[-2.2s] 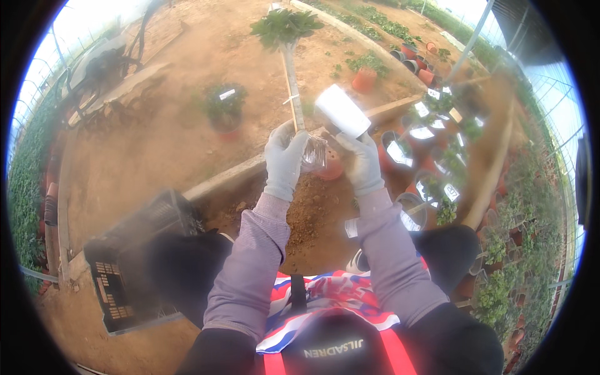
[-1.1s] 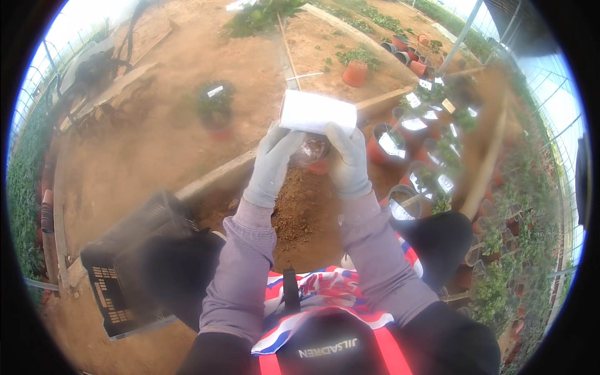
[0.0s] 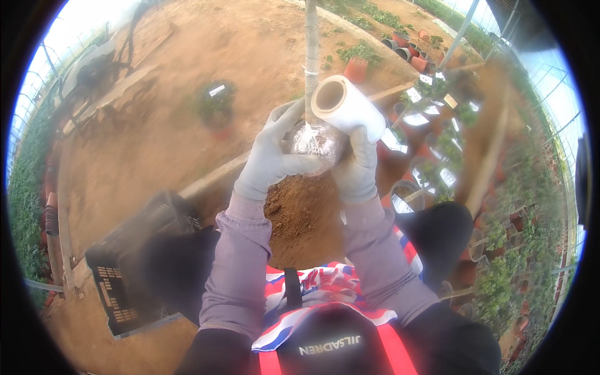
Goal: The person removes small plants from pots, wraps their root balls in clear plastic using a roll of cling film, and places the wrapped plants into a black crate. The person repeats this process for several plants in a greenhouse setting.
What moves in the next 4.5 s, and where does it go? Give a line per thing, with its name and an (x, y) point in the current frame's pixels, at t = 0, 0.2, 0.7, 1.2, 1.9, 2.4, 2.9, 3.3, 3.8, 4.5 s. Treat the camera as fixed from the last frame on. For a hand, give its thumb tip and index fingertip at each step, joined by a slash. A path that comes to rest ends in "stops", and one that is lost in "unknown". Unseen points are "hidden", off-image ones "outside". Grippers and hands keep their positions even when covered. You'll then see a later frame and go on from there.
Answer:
small plant with thin staked trunk and root ball: (311, 92) (291, 87) (303, 120) (102, 174) (106, 237) (117, 239) (147, 277) (167, 272) (186, 271) (199, 270)
roll of clear cling film: (349, 109) (341, 101) (323, 196) (316, 229) stops
white printed paper label: (343, 217) (343, 217) (343, 217) (345, 208) (146, 174) (112, 216) (160, 266) (181, 281) (195, 282) (209, 281)
left hand: (325, 157)/(311, 101) (318, 138)/(305, 107) (310, 155)/(312, 132) (102, 199)/(96, 178) (138, 250)/(132, 233) (142, 240)/(140, 235) (181, 281)/(174, 279) (194, 292)/(193, 291) (196, 287)/(201, 289) (221, 300)/(214, 289)
right hand: (353, 129)/(338, 107) (352, 121)/(342, 112) (318, 181)/(319, 180) (340, 210)/(343, 200) (206, 166)/(210, 167) (148, 201)/(144, 196) (255, 188)/(253, 186) (252, 187)/(249, 184) (256, 189)/(254, 184) (257, 194)/(254, 189)

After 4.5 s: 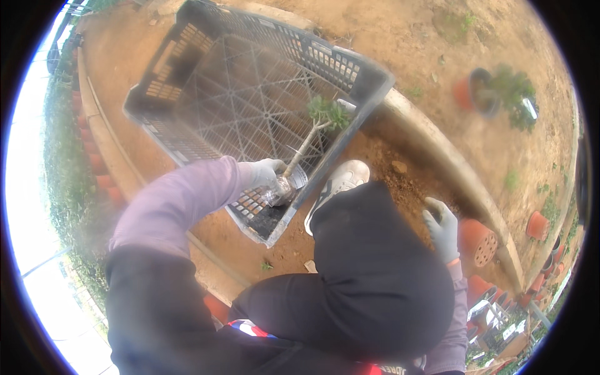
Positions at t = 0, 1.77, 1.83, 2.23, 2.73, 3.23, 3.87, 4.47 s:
small plant with thin staked trunk and root ball: (301, 153) hidden hidden (317, 146) (317, 146) (317, 146) (317, 146) hidden
white printed paper label: (296, 178) hidden hidden (283, 187) (283, 187) (283, 187) hidden hidden
small green leafy sprig: hidden (478, 229) (491, 233) (461, 113) (310, 161) (311, 176) hidden hidden
orange plastic pot: (437, 348) (437, 348) (437, 348) (437, 348) hidden hidden hidden (421, 321)
white printed paper label: (436, 355) (436, 355) (436, 355) (436, 355) hidden hidden hidden (415, 323)
left hand: (280, 195)/(286, 171) (490, 259)/(490, 225) (513, 239)/(502, 213) (470, 87)/(480, 96) (320, 152)/(325, 150) (306, 190)/(315, 165) (305, 166)/(315, 159) (516, 268)/(521, 255)
right hand: (426, 214)/(429, 203) (471, 246)/(477, 240) (486, 237)/(496, 228) (467, 182)/(524, 152) (422, 239)/(429, 229) (414, 247)/(423, 237) (409, 253)/(413, 247) (423, 294)/(418, 285)

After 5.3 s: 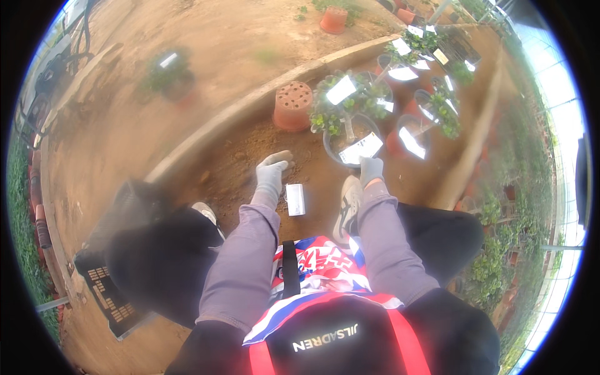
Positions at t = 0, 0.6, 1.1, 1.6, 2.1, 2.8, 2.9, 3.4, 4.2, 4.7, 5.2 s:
small plant with forked trunk, tagged 207: (348, 122) (273, 146) (256, 153) (238, 163) (240, 165) (234, 173) (233, 178) (240, 164) (240, 170) (228, 136) (227, 136)
orange plastic pot: (352, 142) (296, 157) (289, 162) (281, 168) (286, 172) (281, 171) (283, 166) (286, 147) (289, 107) stops
white printed paper label: (361, 149) (307, 158) (371, 141) stops
left hand: (285, 165)/(287, 153) (293, 152)/(293, 153) (283, 160)/(282, 159) (273, 162)/(265, 159) (280, 168)/(272, 169) (274, 168)/(273, 175) (274, 162)/(279, 166) (279, 139)/(297, 135) (264, 157)/(276, 149) (243, 149)/(258, 145) (253, 158)/(254, 154)
right hand: (360, 154)/(359, 156) (312, 162)/(322, 160) (343, 147)/(342, 150) (313, 153)/(309, 166) (316, 156)/(305, 160) (299, 150)/(289, 155) (298, 142)/(299, 142) (299, 143)/(310, 110) (290, 114)/(289, 91) (278, 138)/(273, 134) (268, 141)/(270, 141)

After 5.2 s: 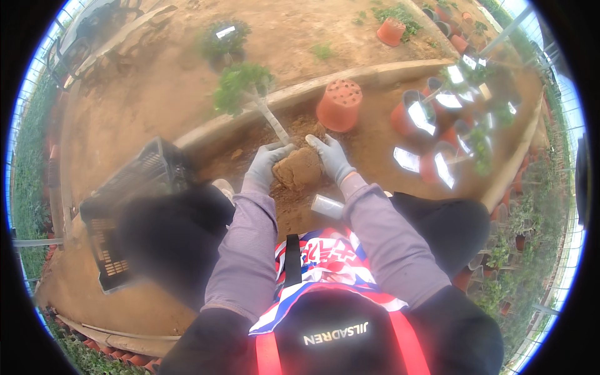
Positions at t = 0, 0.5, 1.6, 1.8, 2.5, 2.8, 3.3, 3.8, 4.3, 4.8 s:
small plant with forked trunk, tagged 207: (272, 120) (263, 114) (261, 111) (276, 103) (278, 109) (271, 100) (270, 110) (260, 99) (264, 95) (258, 91)
left hand: (290, 148)/(292, 144) (285, 132)/(289, 131) (283, 128)/(286, 130) (284, 124)/(290, 123) (288, 138)/(293, 131) (282, 118)/(282, 114) (293, 132)/(297, 127) (280, 112)/(281, 108) (288, 124)/(286, 116) (273, 115)/(279, 109)
right hand: (309, 135)/(310, 135) (302, 151)/(313, 121) (295, 157)/(304, 122) (298, 151)/(305, 117) (315, 131)/(333, 124) (299, 146)/(307, 121) (307, 128)/(312, 121) (295, 132)/(311, 114) (308, 122)/(309, 116) (282, 138)/(302, 109)

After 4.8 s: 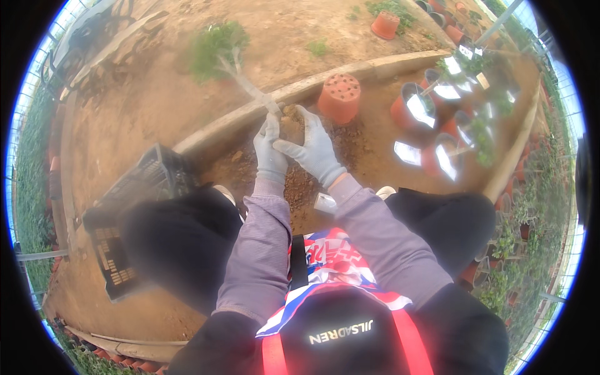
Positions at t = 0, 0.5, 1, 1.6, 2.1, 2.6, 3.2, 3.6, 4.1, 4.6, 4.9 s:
roll of clear cling film: (326, 203) (326, 203) (322, 203) (307, 185) (303, 177) (306, 183) (322, 139) (269, 94) (305, 66) (324, 86) (299, 134)
small plant with forked trunk, tagged 207: (255, 92) (255, 101) (262, 109) (279, 125) (276, 124) (273, 120) (275, 99) (244, 77) (243, 60) (267, 39) (269, 40)
left hand: (272, 116)/(277, 109) (287, 130)/(284, 113) (287, 135)/(281, 125) (309, 154)/(302, 144) (305, 159)/(300, 141) (299, 154)/(296, 139) (294, 135)/(296, 120) (295, 112)/(292, 98) (286, 92)/(276, 87) (306, 105)/(301, 83) (296, 85)/(295, 74)
right hand: (281, 138)/(300, 108) (289, 134)/(295, 117) (324, 212)/(328, 197) (315, 158)/(316, 159) (312, 145)/(314, 141) (303, 188)/(306, 171) (315, 130)/(309, 126) (320, 103)/(308, 94) (313, 100)/(306, 87) (325, 101)/(324, 85) (321, 136)/(324, 109)

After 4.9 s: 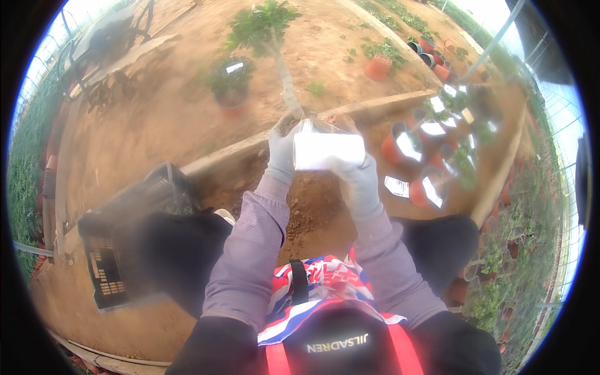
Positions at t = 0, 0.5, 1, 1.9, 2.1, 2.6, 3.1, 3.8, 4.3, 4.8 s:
roll of clear cling film: (329, 151) (329, 115) (336, 136) (348, 103) (317, 190) (333, 117) (331, 138) (325, 232) (326, 231) hidden
small plant with forked trunk, tagged 207: (286, 81) (297, 79) (303, 80) (300, 90) (270, 73) (293, 70) (282, 91) (270, 94) (85, 123) (114, 132)
white printed paper label: (397, 187) (397, 187) (397, 187) (397, 187) (397, 187) (397, 187) (397, 187) (397, 187) (394, 190) (215, 110)
left hand: (306, 121)/(305, 111) (327, 133)/(314, 119) (320, 129)/(317, 109) (333, 147)/(332, 118) (305, 112)/(302, 98) (335, 129)/(333, 111) (318, 132)/(320, 117) (282, 123)/(296, 123) (107, 134)/(104, 113) (149, 152)/(153, 141)
right hand: (327, 164)/(329, 142) (339, 127)/(336, 115) (332, 151)/(331, 129) (351, 127)/(340, 113) (317, 180)/(318, 166) (346, 128)/(344, 113) (341, 145)/(342, 122) (323, 220)/(332, 216) (386, 191)/(382, 193) (242, 140)/(244, 142)

